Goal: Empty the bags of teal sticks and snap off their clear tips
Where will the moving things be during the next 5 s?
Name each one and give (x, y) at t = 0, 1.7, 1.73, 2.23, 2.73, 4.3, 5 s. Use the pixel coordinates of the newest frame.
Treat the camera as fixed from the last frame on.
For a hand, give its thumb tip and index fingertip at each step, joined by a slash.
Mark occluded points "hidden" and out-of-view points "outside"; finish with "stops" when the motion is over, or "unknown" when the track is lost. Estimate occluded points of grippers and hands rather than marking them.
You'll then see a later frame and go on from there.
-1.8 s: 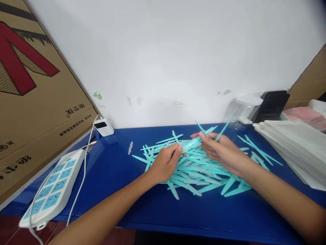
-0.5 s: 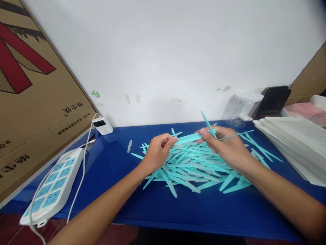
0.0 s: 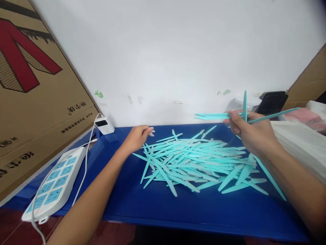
bunch of teal sticks: (216, 116) hidden hidden (255, 148) (255, 148) hidden hidden
bunch of teal sticks: (250, 120) (238, 127) (230, 129) (202, 137) (194, 141) (258, 148) hidden
small clear tips: (151, 132) (126, 147) (126, 147) (126, 147) (126, 147) hidden hidden
small clear tips: hidden hidden hidden (182, 150) hidden (132, 142) hidden
left hand: (153, 128)/(152, 136) (173, 141)/(172, 142) (175, 142)/(174, 143) (191, 152)/(188, 167) (181, 149)/(176, 157) (136, 138)/(130, 142) (142, 144)/(141, 143)
right hand: (228, 111)/(226, 117) (221, 112)/(218, 137) (216, 111)/(212, 137) (190, 130)/(190, 142) (199, 129)/(202, 128) (241, 145)/(266, 147) (214, 142)/(216, 144)

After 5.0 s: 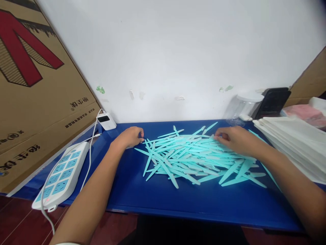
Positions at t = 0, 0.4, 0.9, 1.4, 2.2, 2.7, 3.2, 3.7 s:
bunch of teal sticks: hidden hidden (163, 138) (163, 132) (200, 133) (201, 138) (191, 150) (192, 151)
small clear tips: hidden hidden hidden hidden hidden (198, 161) (192, 154) (187, 148)
left hand: (143, 140)/(142, 139) (154, 140)/(154, 134) (165, 142)/(161, 142) (159, 132)/(157, 135) (194, 144)/(198, 153) (198, 149)/(196, 159) (187, 144)/(176, 154) (190, 150)/(177, 157)
right hand: (215, 138)/(217, 140) (214, 137)/(217, 141) (212, 139)/(215, 141) (213, 138)/(215, 141) (198, 137)/(196, 143) (198, 136)/(197, 147) (196, 158)/(208, 165) (194, 159)/(199, 168)

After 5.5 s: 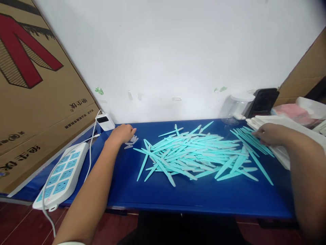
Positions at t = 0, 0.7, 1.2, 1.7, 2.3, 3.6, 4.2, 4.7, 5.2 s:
bunch of teal sticks: hidden hidden hidden (216, 121) (198, 131) (252, 118) (255, 139) (252, 139) (251, 139)
small clear tips: hidden hidden hidden hidden (187, 144) (168, 130) (168, 130) stops
left hand: (137, 129)/(131, 136) (139, 131)/(134, 133) (156, 133)/(152, 135) (167, 135)/(165, 138) (196, 150)/(184, 158) (170, 132)/(163, 141) (168, 132)/(161, 140) stops

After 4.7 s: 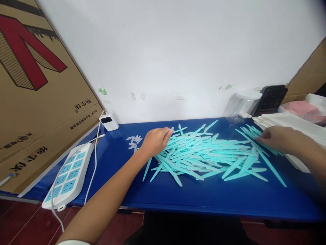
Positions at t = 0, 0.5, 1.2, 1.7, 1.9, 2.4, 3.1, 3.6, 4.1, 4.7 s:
bunch of teal sticks: hidden hidden (152, 157) (151, 154) (152, 154) (147, 155) (156, 140) (177, 145) (186, 142) (187, 148)
small clear tips: (172, 129) (171, 129) (136, 136) hidden hidden hidden hidden (139, 138) stops
small clear tips: hidden hidden hidden hidden hidden hidden hidden (182, 128) (182, 123) (176, 135)
left hand: (173, 131)/(165, 139) (171, 132)/(165, 139) (138, 136)/(132, 142) (150, 148)/(145, 142) (154, 162)/(149, 149) (154, 158)/(147, 154) (165, 141)/(155, 140) (186, 142)/(177, 142) (188, 136)/(181, 137) (183, 135)/(181, 133)
right hand: (255, 139)/(264, 142) (249, 138)/(259, 138) (249, 145)/(273, 160) (241, 139)/(262, 152) (231, 128)/(246, 136) (218, 121)/(223, 126) (205, 128)/(210, 134) (184, 147)/(184, 149) (184, 150)/(196, 157) (195, 164)/(210, 165)

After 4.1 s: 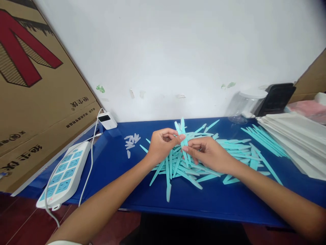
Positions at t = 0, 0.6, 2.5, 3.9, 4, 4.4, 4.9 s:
bunch of teal sticks: (184, 143) (185, 150) hidden (270, 141) hidden hidden hidden
small clear tips: (180, 123) (173, 135) (132, 136) (129, 139) hidden hidden hidden
left hand: (186, 137)/(179, 137) (181, 136)/(179, 133) (138, 137)/(132, 137) (170, 134)/(174, 134) (171, 135)/(174, 137) (179, 141)/(177, 138) (180, 142)/(179, 138)
right hand: (182, 151)/(194, 159) (192, 167)/(208, 168) unknown

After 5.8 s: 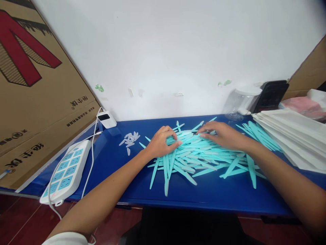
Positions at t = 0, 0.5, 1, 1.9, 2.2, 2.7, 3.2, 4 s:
bunch of teal sticks: hidden hidden (166, 149) (180, 137) (184, 136) (184, 142) (187, 150) (190, 145)
small clear tips: hidden hidden hidden (178, 121) (186, 123) (175, 131) (176, 131) (178, 131)
left hand: (181, 142)/(176, 142) (178, 150)/(160, 150) (177, 153)/(161, 153) (182, 129)/(178, 135) (188, 134)/(183, 138) (178, 131)/(167, 141) (182, 134)/(167, 144) (176, 127)/(162, 138)
right hand: (199, 135)/(196, 135) (203, 126)/(201, 129) (203, 131)/(201, 133) (187, 142)/(187, 145) (180, 153)/(192, 157) (190, 158)/(208, 157) (191, 158)/(205, 162) (197, 156)/(209, 162)

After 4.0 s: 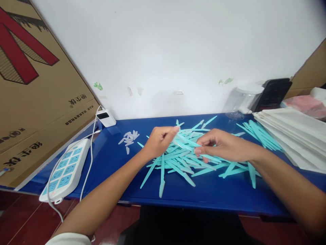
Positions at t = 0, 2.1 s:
bunch of teal sticks: (188, 144) (255, 130)
small clear tips: (177, 129) (136, 135)
left hand: (175, 125)/(161, 137) (140, 131)/(131, 138)
right hand: (196, 154)/(208, 161) (243, 127)/(244, 125)

